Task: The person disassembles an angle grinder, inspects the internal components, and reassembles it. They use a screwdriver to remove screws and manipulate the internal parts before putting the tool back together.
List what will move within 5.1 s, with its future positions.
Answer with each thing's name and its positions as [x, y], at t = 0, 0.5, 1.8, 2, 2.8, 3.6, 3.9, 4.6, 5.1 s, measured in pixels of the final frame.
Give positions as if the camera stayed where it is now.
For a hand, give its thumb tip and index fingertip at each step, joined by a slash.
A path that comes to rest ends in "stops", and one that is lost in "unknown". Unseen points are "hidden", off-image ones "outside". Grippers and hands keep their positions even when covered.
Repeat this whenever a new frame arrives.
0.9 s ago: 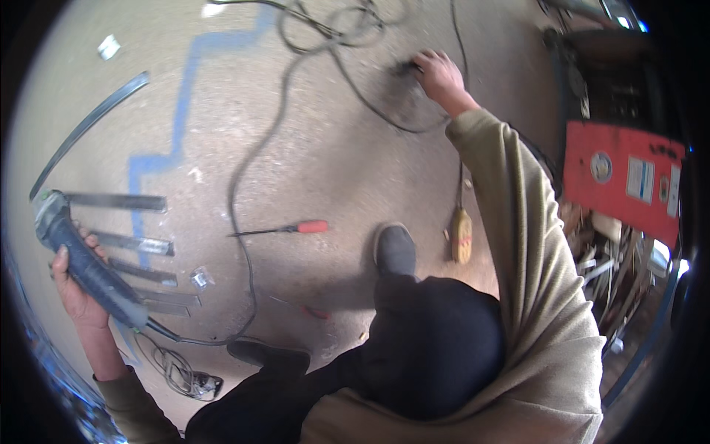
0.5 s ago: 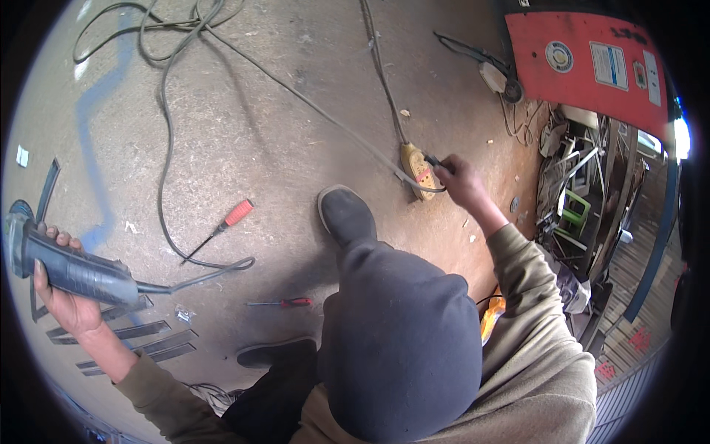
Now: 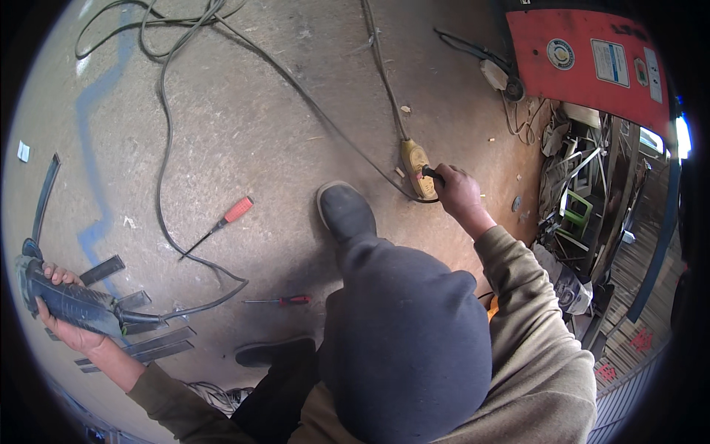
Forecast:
dark blue angle grinder: [73, 303] [77, 291] [106, 263] [105, 263] [110, 249] [102, 259] [106, 250] [143, 129] [113, 123]
left hand: [45, 296]/[46, 269] [48, 283]/[53, 256] [70, 247]/[90, 230] [70, 247]/[91, 231] [82, 236]/[99, 220] [73, 248]/[92, 235] [71, 252]/[88, 233] [215, 323]/[201, 305] [211, 330]/[194, 321]
right hand: [436, 179]/[439, 175] [430, 173]/[431, 171] [168, 282]/[132, 255] [168, 285]/[132, 256] [181, 277]/[151, 245] [178, 301]/[134, 253] [165, 263]/[148, 254] [177, 159]/[176, 117] [152, 130]/[133, 98]

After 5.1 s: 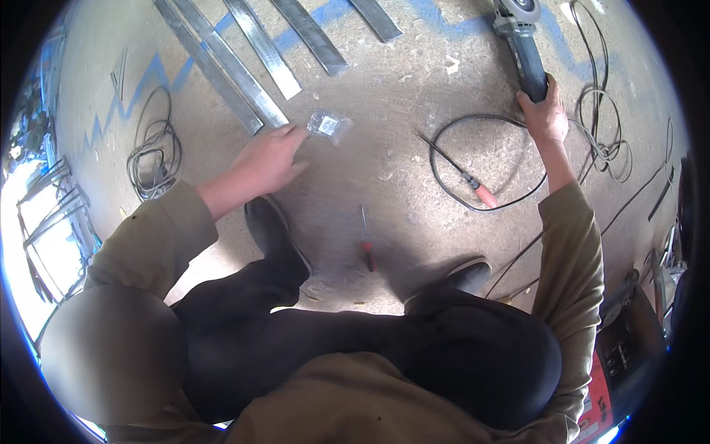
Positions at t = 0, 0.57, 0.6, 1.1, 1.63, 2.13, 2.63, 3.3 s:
small clear plastic bag: [328, 125] [325, 109] [318, 105] [294, 152] [301, 137] [294, 155] [331, 153] hidden
left hand: [302, 166]/[306, 139] [330, 120]/[326, 97] [324, 117]/[319, 93] [307, 154]/[305, 143] [306, 121]/[317, 112] [295, 141]/[300, 133] [307, 126]/[303, 119] unknown
right hand: [520, 92]/[545, 73] [525, 96]/[550, 74] [525, 96]/[550, 75] [428, 146]/[425, 99] [345, 129]/[344, 116] [323, 150]/[322, 138] [348, 149]/[360, 113] unknown

